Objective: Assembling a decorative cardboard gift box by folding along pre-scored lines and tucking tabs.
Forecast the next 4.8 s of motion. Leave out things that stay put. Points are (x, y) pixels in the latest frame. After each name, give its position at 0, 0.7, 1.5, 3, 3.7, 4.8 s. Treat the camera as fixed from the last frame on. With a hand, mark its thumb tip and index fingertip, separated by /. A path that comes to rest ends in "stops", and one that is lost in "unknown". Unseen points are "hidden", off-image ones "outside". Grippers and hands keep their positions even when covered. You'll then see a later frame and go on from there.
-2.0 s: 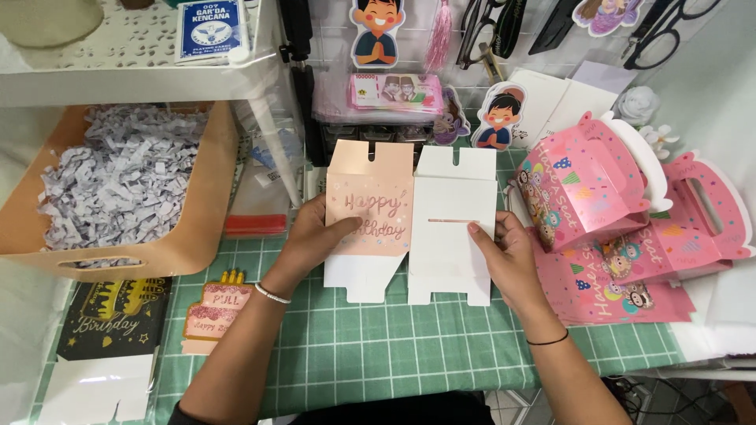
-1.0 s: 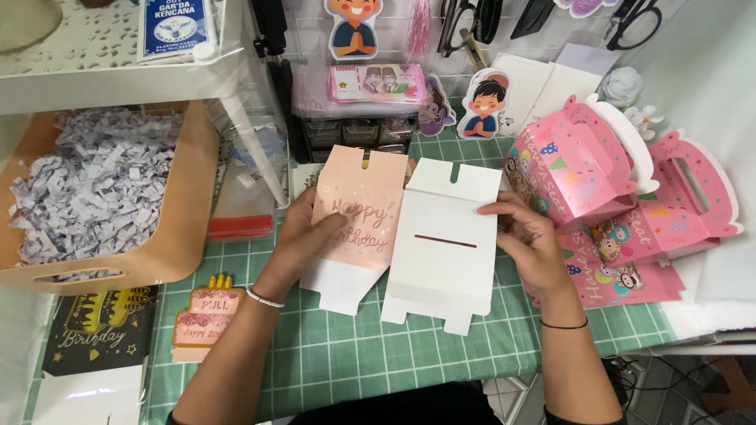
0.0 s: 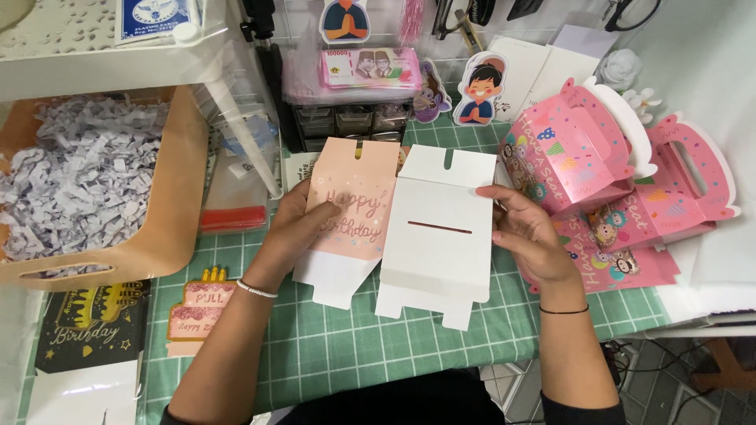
peach Happy Birthday cardboard gift box: (392, 224) (398, 222) (397, 224) (400, 231) (367, 271) (368, 267)
left hand: (339, 205)/(337, 191) (342, 212)/(340, 193) (341, 210)/(340, 191) (334, 211)/(383, 220) (306, 185)/(361, 193) (322, 181)/(372, 191)
right hand: (490, 239)/(480, 193) (492, 192)/(503, 176) (494, 198)/(508, 182) (477, 221)/(493, 155) (412, 240)/(410, 228) (391, 263)/(409, 233)

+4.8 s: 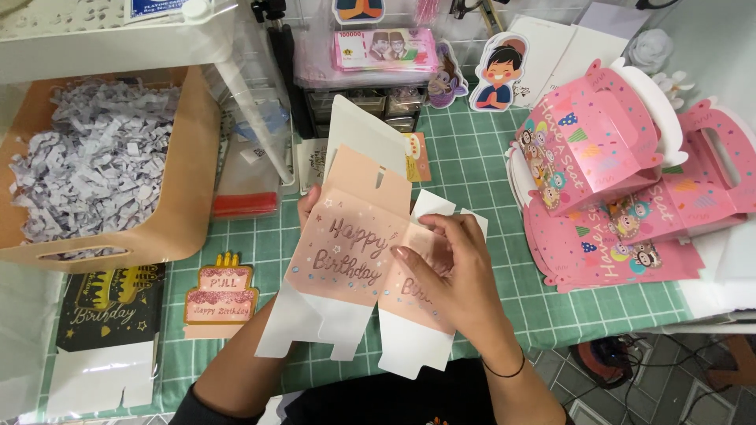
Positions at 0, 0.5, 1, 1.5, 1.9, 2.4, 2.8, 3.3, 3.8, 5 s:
peach Happy Birthday cardboard gift box: (378, 257) (380, 253) (413, 261) (404, 266) (369, 281) (369, 281) (369, 280) (366, 295) (368, 236) (374, 171)
left hand: (333, 169)/(383, 180) (361, 173)/(397, 191) (390, 184)/(405, 202) (413, 301)/(389, 263) (383, 330)/(338, 287) (371, 322)/(356, 294) (390, 329)/(353, 281) (336, 302)/(334, 261) (365, 205)/(349, 169) (341, 128)/(335, 118)
right hand: (402, 253)/(421, 223) (427, 243)/(429, 212) (478, 238)/(509, 166) (449, 253)/(445, 238) (407, 292)/(403, 280) (402, 299)/(387, 281) (395, 305)/(380, 285) (383, 267)/(375, 243) (410, 168)/(408, 163) (403, 111)/(406, 116)

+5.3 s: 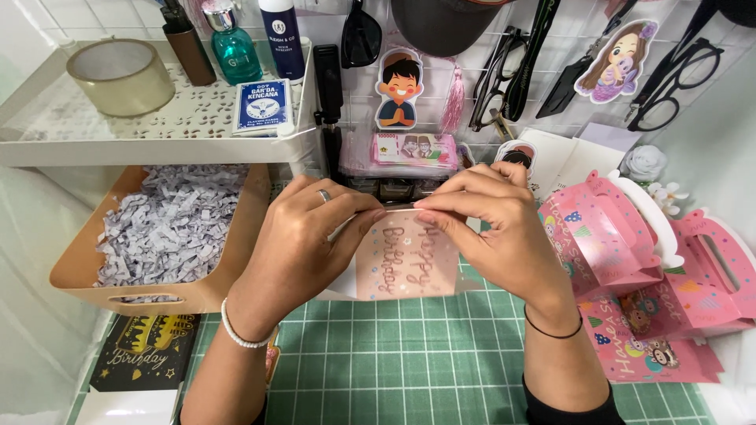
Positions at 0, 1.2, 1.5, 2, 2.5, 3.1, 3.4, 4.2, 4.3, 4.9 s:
left hand: (380, 213)/(378, 210) (397, 237)/(404, 222) (402, 235)/(406, 227) (403, 235)/(411, 218) (401, 231)/(405, 222) (400, 229)/(400, 223) (405, 234)/(403, 223) (387, 219)/(385, 221) (390, 219)/(385, 219) (389, 213)/(388, 217)
right hand: (420, 213)/(414, 209) (416, 233)/(409, 227) (420, 231)/(417, 227) (422, 231)/(419, 226) (422, 231)/(418, 220) (420, 224)/(417, 223) (425, 216)/(423, 224) (423, 215)/(420, 217) (424, 213)/(422, 219) (428, 208)/(425, 216)

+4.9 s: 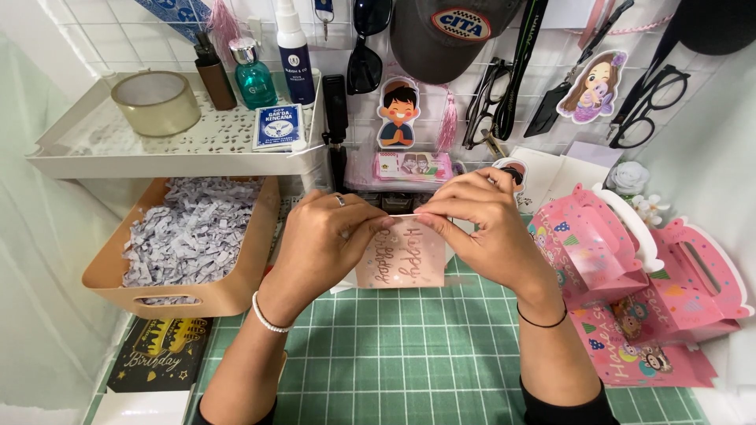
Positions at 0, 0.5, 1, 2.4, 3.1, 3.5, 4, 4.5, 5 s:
peach Happy Birthday cardboard gift box: (399, 251) (414, 231) (408, 241) (408, 293) (401, 285) (401, 282) stops
left hand: (387, 218)/(387, 222) (431, 267)/(398, 227) (385, 298)/(375, 303) (388, 253)/(389, 236) (388, 225)/(385, 224) (389, 224)/(387, 223) (383, 215)/(381, 219) (382, 220)/(376, 220) (390, 221)/(384, 221)
right hand: (422, 213)/(419, 220) (463, 188)/(459, 185) (452, 203)/(447, 198) (447, 252)/(440, 242) (417, 231)/(416, 230) (415, 229)/(419, 234) (417, 232)/(423, 235) (429, 226)/(434, 230) (419, 225)/(423, 228)

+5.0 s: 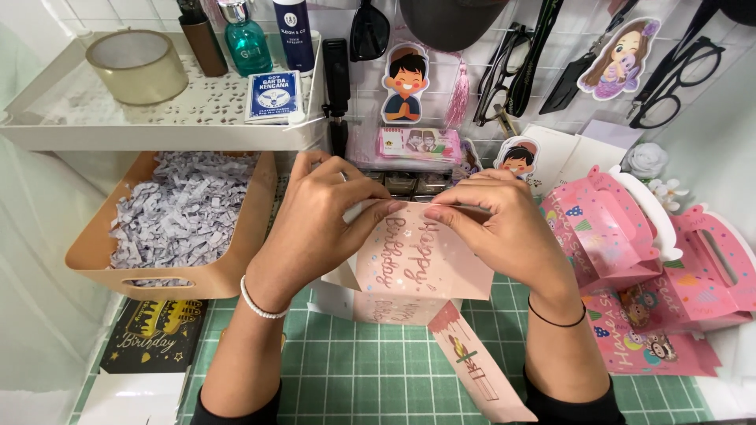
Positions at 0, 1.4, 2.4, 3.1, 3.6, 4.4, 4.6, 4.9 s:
peach Happy Birthday cardboard gift box: (404, 264) (404, 265) (472, 235) (440, 243) (440, 273) (429, 304) (431, 301) (425, 310)
left hand: (397, 204)/(390, 203) (392, 200)/(390, 200) (404, 266)/(321, 209) (381, 279)/(386, 253) (379, 261)/(384, 274) (380, 322)/(384, 284) (388, 324)/(401, 292) (388, 316)/(400, 292)
right hand: (427, 208)/(431, 212) (417, 211)/(420, 207) (526, 176)/(524, 180) (518, 189)/(517, 168) (524, 223)/(523, 246) (515, 234)/(508, 251) (511, 239)/(496, 243) (497, 244)/(488, 230)

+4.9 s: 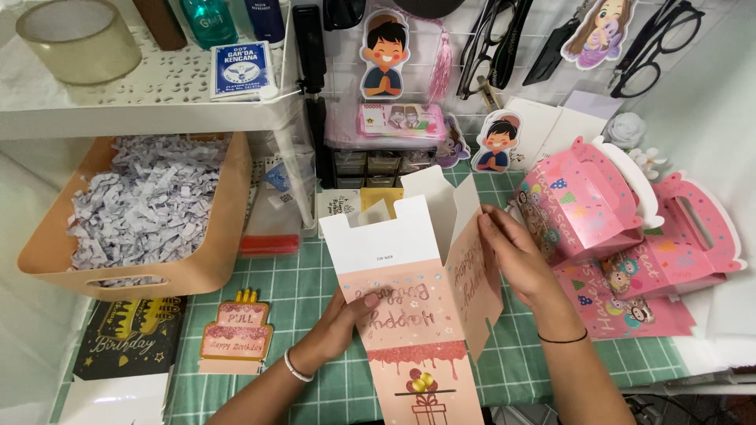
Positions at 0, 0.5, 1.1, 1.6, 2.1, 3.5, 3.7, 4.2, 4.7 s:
peach Happy Birthday cardboard gift box: (413, 289) (407, 282) (400, 298) (441, 300) (477, 293) (464, 271) (460, 270) (450, 259) (445, 252)
left hand: (377, 298)/(388, 272) (389, 302)/(396, 274) (367, 303)/(390, 275) (428, 315)/(354, 220) (467, 306)/(370, 193) (451, 297)/(352, 208) (447, 294)/(347, 207) (442, 285)/(342, 204) (435, 275)/(336, 204)
right hand: (484, 219)/(473, 205) (462, 239)/(474, 207) (459, 291)/(461, 246) (480, 307)/(482, 271) (562, 295)/(541, 309) (545, 273)/(545, 258) (546, 272)/(535, 289) (522, 278)/(518, 270) (513, 284)/(511, 274)

